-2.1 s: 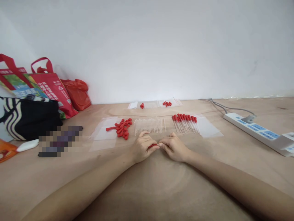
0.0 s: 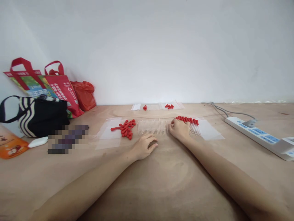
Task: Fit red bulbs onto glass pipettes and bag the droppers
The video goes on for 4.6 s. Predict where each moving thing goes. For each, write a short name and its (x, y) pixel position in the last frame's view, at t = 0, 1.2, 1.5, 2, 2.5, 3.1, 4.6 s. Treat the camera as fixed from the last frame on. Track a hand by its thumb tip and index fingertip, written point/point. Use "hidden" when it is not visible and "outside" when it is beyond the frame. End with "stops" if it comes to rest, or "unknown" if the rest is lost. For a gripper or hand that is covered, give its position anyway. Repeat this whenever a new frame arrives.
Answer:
red rubber bulb: hidden (153, 139) (153, 144) (155, 140) (156, 141) (157, 145) (172, 120)
glass pipette: hidden (173, 131) (169, 135) (164, 140) (162, 141) (163, 144) hidden
left hand: (157, 145)/(158, 142) (150, 139)/(147, 139) (156, 146)/(156, 140) (156, 141)/(158, 141) (158, 142)/(158, 144) (158, 146)/(159, 148) (155, 145)/(156, 140)
right hand: (172, 124)/(173, 124) (177, 135)/(175, 135) (172, 137)/(171, 138) (168, 142)/(164, 142) (168, 144)/(161, 142) (170, 144)/(164, 146) (173, 126)/(173, 125)

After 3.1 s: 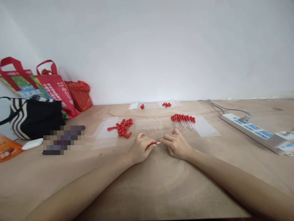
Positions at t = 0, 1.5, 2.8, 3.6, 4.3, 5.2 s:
red rubber bulb: (153, 144) (169, 118) hidden (169, 119) stops
glass pipette: (159, 142) hidden hidden (171, 126) stops
red rubber bulb: hidden hidden hidden (149, 139) (151, 140) (153, 144)
glass pipette: hidden hidden (159, 123) (160, 135) (157, 140) (158, 144)
left hand: (155, 144)/(156, 147) (152, 143)/(153, 139) (135, 132)/(134, 131) (151, 140)/(152, 139) (152, 141)/(155, 142) (154, 145)/(155, 147)
right hand: (167, 142)/(161, 144) (170, 124)/(170, 123) (160, 123)/(162, 127) (166, 138)/(165, 139) (163, 141)/(162, 143) (163, 143)/(161, 145)

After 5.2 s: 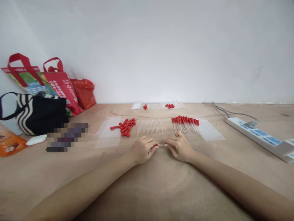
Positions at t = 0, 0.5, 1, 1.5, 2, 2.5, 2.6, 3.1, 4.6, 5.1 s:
red rubber bulb: (156, 145) (157, 146) (154, 141) (155, 142) (172, 118) stops
glass pipette: (161, 145) (161, 146) (162, 141) (162, 143) hidden hidden hidden hidden (174, 126) (174, 126)
red rubber bulb: hidden hidden hidden hidden hidden hidden hidden (124, 126) (156, 140) (156, 144)
glass pipette: hidden hidden hidden hidden hidden hidden hidden (160, 123) (162, 140) (161, 144)
left hand: (158, 146)/(157, 148) (159, 147)/(159, 150) (155, 144)/(156, 140) (156, 144)/(157, 138) (140, 131)/(139, 125) (134, 128)/(131, 126) (131, 126)/(129, 125) (126, 125)/(127, 124) (155, 142)/(159, 142) (157, 145)/(159, 147)
right hand: (166, 144)/(164, 147) (164, 145)/(164, 150) (165, 140)/(168, 147) (165, 144)/(165, 146) (172, 122)/(173, 121) (164, 124)/(166, 125) (162, 125)/(164, 126) (161, 124)/(163, 126) (167, 143)/(164, 143) (168, 144)/(163, 145)

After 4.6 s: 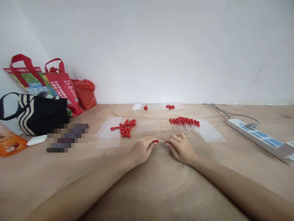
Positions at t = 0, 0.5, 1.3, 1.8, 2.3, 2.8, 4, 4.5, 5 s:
red rubber bulb: (156, 141) (156, 145) (157, 147) (158, 150) (154, 145) (153, 147) (171, 120) hidden hidden
glass pipette: (162, 141) (161, 145) (162, 147) (162, 150) (162, 145) (161, 147) hidden hidden hidden
left hand: (156, 143)/(160, 143) (158, 146)/(159, 148) (159, 148)/(159, 150) (160, 151)/(160, 153) (158, 147)/(159, 146) (158, 148)/(159, 148) (152, 141)/(152, 137) (130, 126)/(128, 125) (129, 119)/(127, 119)
right hand: (168, 144)/(164, 144) (169, 145)/(164, 146) (167, 147)/(166, 150) (165, 148)/(166, 154) (163, 146)/(163, 148) (164, 145)/(168, 153) (175, 124)/(176, 123) (162, 126)/(164, 123) (164, 126)/(164, 124)

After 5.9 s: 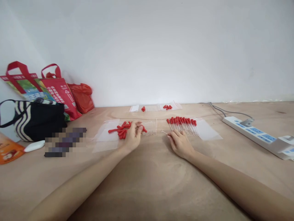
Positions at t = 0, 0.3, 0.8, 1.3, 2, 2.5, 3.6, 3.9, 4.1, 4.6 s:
red rubber bulb: (144, 130) (151, 144) (150, 142) (153, 143) (154, 146) (152, 147) (153, 144) (152, 136) (165, 121) (169, 121)
glass pipette: (165, 133) (163, 136) (159, 141) (158, 143) (159, 146) (159, 145) (158, 143) (159, 139) (170, 126) hidden
left hand: (141, 127)/(142, 125) (153, 145)/(152, 145) (153, 144)/(155, 143) (154, 144)/(156, 147) (156, 147)/(157, 150) (156, 148)/(156, 150) (154, 143)/(155, 144) (150, 139)/(151, 131) (147, 140)/(146, 130) (148, 142)/(148, 138)
right hand: (169, 137)/(168, 138) (167, 139)/(166, 140) (164, 143)/(162, 143) (164, 143)/(160, 145) (164, 143)/(163, 145) (163, 145)/(163, 148) (163, 144)/(162, 145) (164, 141)/(164, 142) (171, 129)/(170, 127) (172, 124)/(173, 124)

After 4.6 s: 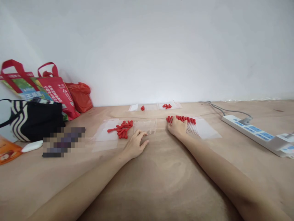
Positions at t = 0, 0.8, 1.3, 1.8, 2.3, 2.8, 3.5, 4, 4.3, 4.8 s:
red rubber bulb: hidden hidden (127, 119) (149, 136) (151, 139) (152, 141) (153, 143) (151, 143) (151, 143) (151, 140)
glass pipette: hidden (155, 121) (158, 127) (162, 134) (158, 138) stops
left hand: (147, 141)/(148, 137) (139, 127)/(136, 127) (131, 117)/(128, 120) (151, 137)/(149, 136) (153, 140)/(155, 141) (153, 141)/(156, 143) (155, 144)/(157, 144) (155, 144)/(155, 144) (156, 144)/(156, 145) (153, 142)/(155, 141)
right hand: (171, 123)/(173, 123) (156, 123)/(158, 122) unknown

